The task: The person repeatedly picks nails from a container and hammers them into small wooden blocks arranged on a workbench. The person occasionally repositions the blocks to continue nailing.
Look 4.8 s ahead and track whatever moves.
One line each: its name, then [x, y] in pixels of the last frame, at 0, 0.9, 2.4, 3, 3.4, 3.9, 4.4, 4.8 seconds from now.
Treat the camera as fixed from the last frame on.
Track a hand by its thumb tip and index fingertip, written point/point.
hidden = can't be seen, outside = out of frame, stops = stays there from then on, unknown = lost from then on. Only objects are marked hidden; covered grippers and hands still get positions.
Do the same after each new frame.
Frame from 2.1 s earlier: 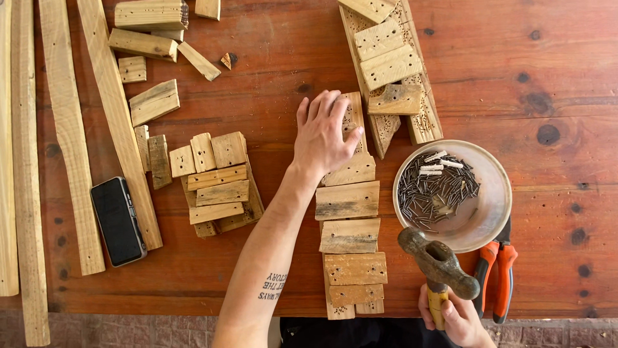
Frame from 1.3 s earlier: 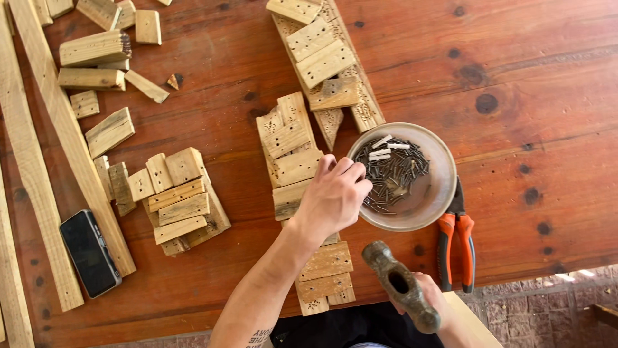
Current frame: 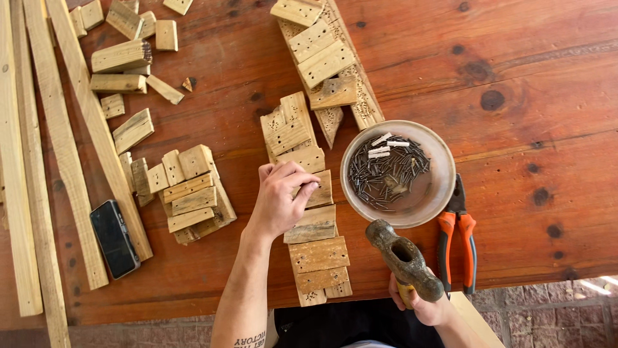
ball-peen hammer with yellow handle: [405, 268] [407, 255] [346, 214] [341, 217] [350, 216] [391, 251] [398, 276] [387, 285]
left hand: [317, 185]/[318, 184] [311, 194]/[314, 191] [314, 195]/[319, 192] [304, 215]/[308, 205] [304, 216]/[310, 203] [313, 203]/[317, 182] [355, 188]/[349, 187] [364, 188]/[371, 188]
right hand: [411, 295]/[397, 293] [407, 288]/[394, 288] [360, 234]/[356, 258] [356, 236]/[352, 260] [355, 244]/[353, 263] [396, 280]/[386, 289] [403, 303]/[405, 312] [399, 300]/[403, 302]

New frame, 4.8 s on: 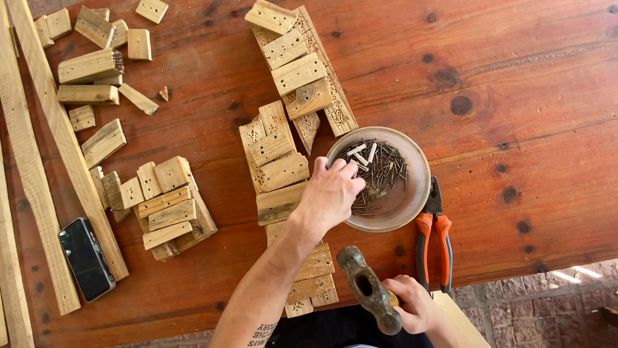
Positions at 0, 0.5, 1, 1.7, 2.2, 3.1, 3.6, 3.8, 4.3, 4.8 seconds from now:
ball-peen hammer with yellow handle: [372, 290] [377, 285] [377, 279] [373, 277] [373, 278] [373, 279] [378, 274] [384, 269] [385, 259] [317, 231]
small dark nail: hidden hidden hidden hidden hidden hidden [279, 193] [264, 203] [265, 206] [266, 209]
left hand: [345, 195]/[353, 194] [340, 193]/[345, 185] [341, 190]/[352, 186] [349, 185]/[358, 177] [356, 189]/[366, 183] [364, 185]/[369, 185] [275, 199]/[279, 196] [265, 211]/[259, 198] [263, 214]/[266, 195] [266, 210]/[258, 212]
right hand: [384, 304]/[388, 305] [389, 304]/[389, 305] [391, 304]/[386, 303] [385, 301]/[382, 302] [386, 301]/[385, 303] [386, 302]/[382, 301] [390, 307]/[384, 304] [392, 301]/[374, 286] [388, 290]/[385, 302] [327, 254]/[336, 276]

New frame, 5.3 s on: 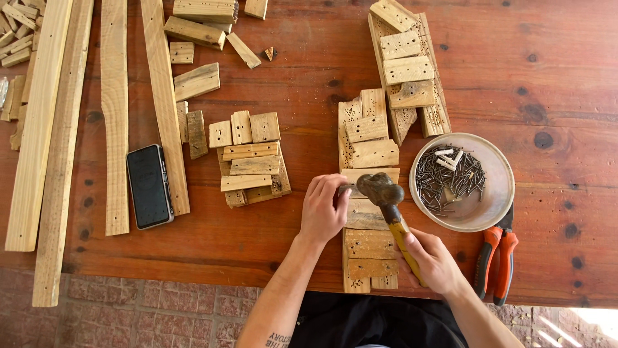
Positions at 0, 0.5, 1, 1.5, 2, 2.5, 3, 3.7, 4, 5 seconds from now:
ball-peen hammer with yellow handle: [392, 214] [388, 208] [396, 209] [448, 258] [427, 255] [435, 260] [447, 263] [508, 266] [520, 254] [513, 247]
long wooden panel with nailed cross blocks: [369, 191] [369, 191] [369, 191] [369, 191] [365, 192] [370, 228] [374, 234] stops
small wooden block with holes: [367, 129] [367, 129] [367, 129] [367, 129] [371, 122] [373, 157] [373, 162] [373, 170] stops
left hand: [348, 191]/[348, 181] [345, 198]/[346, 190] [341, 198]/[344, 183] [354, 193]/[353, 173] [388, 124]/[382, 92] [391, 159]/[382, 135] [401, 200]/[395, 154] [423, 183]/[426, 188] [427, 178]/[430, 188] [450, 177]/[456, 183]
right hand: [405, 233]/[402, 257] [403, 228]/[401, 250] [411, 227]/[406, 251] [459, 282]/[443, 290] [450, 282]/[446, 294] [457, 288]/[434, 290] [460, 289]/[450, 299] [509, 287]/[505, 253] [518, 281]/[476, 275] [513, 274]/[474, 271]

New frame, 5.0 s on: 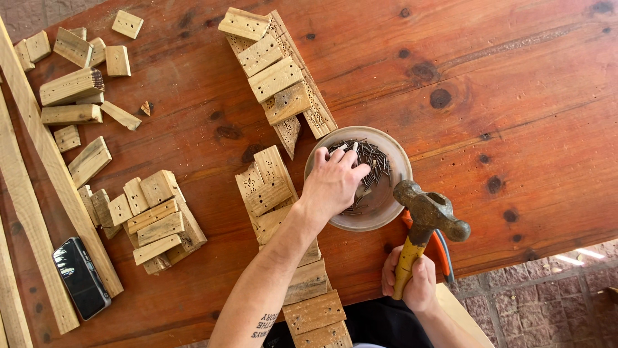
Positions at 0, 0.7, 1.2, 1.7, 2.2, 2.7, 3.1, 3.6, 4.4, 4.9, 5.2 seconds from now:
ball-peen hammer with yellow handle: [421, 230] [419, 230] [420, 230] [420, 231] [422, 229] [419, 226] [417, 224] [352, 236] [314, 246] [313, 248] [373, 255]
left hand: [347, 174]/[359, 177] [346, 178]/[359, 182] [345, 179]/[355, 179] [345, 183]/[353, 184] [334, 191]/[338, 185] [292, 220]/[289, 213] [292, 218]/[291, 213] [291, 220]/[287, 219] [278, 249]/[281, 238] [276, 250]/[281, 242] [291, 236]/[290, 213]
right hand: [419, 262]/[394, 264] [418, 261]/[391, 264] [418, 262]/[391, 264] [420, 263]/[393, 264] [419, 263]/[393, 264] [415, 262]/[391, 262] [414, 258]/[389, 261] [361, 266]/[358, 281] [325, 274]/[337, 289] [327, 273]/[336, 294] [381, 289]/[369, 293]

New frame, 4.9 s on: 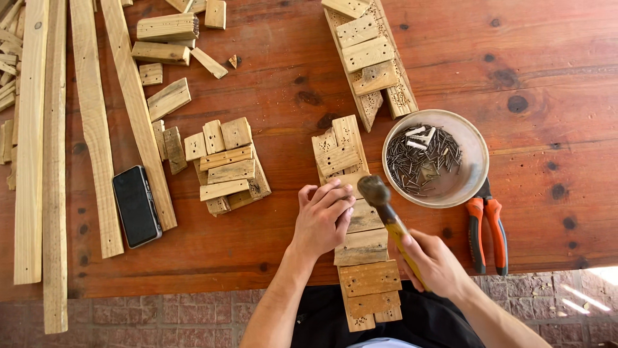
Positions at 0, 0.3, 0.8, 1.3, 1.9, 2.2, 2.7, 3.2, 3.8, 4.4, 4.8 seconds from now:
ball-peen hammer with yellow handle: [386, 213] [447, 229] [459, 233] [426, 229] [406, 204] [459, 225] [507, 228] [501, 230] [494, 220] [484, 214] [415, 206]
small dark nail: hidden hidden hidden hidden hidden hidden hidden hidden [338, 178] [333, 186] [330, 190]
left hand: [349, 208]/[354, 203] [365, 199]/[368, 177] [366, 209]/[368, 191] [367, 208]/[366, 193] [361, 208]/[361, 200] [374, 202]/[375, 176] [432, 158]/[427, 163] [434, 154]/[431, 160] [335, 189]/[336, 182] [329, 190]/[338, 184] [331, 194]/[326, 193]
right hand: [401, 236]/[401, 260] [457, 257]/[431, 266] [470, 266]/[451, 280] [437, 253]/[440, 272] [423, 224]/[415, 250] [463, 252]/[437, 263] [498, 252]/[458, 253] [494, 253]/[457, 254] [487, 249]/[454, 254] [478, 246]/[447, 251] [423, 240]/[412, 256]

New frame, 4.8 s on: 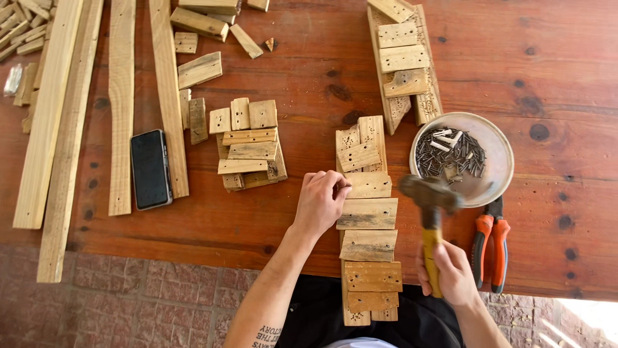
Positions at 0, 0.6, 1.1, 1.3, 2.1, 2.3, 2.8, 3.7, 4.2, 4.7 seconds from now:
ball-peen hammer with yellow handle: [431, 213] [393, 199] [395, 196] [377, 204] [437, 209] [443, 222] [477, 240] [490, 233] [488, 230] [486, 226]
small dark nail: hidden hidden hidden hidden hidden hidden hidden hidden [443, 143] [368, 146]
left hand: [349, 188]/[345, 186] [345, 191]/[345, 187] [355, 228]/[354, 208] [353, 228]/[354, 209] [348, 202]/[346, 190] [349, 163]/[351, 146] [367, 157]/[373, 153] [439, 155]/[439, 157] [439, 153]/[446, 146] [361, 155]/[370, 140]
right hand: [434, 245]/[420, 261] [405, 228]/[396, 249] [407, 223]/[397, 244] [394, 228]/[393, 251] [444, 244]/[420, 258] [449, 251]/[426, 264] [473, 265]/[443, 266] [488, 255]/[452, 259] [484, 255]/[450, 257] [481, 253]/[448, 256]

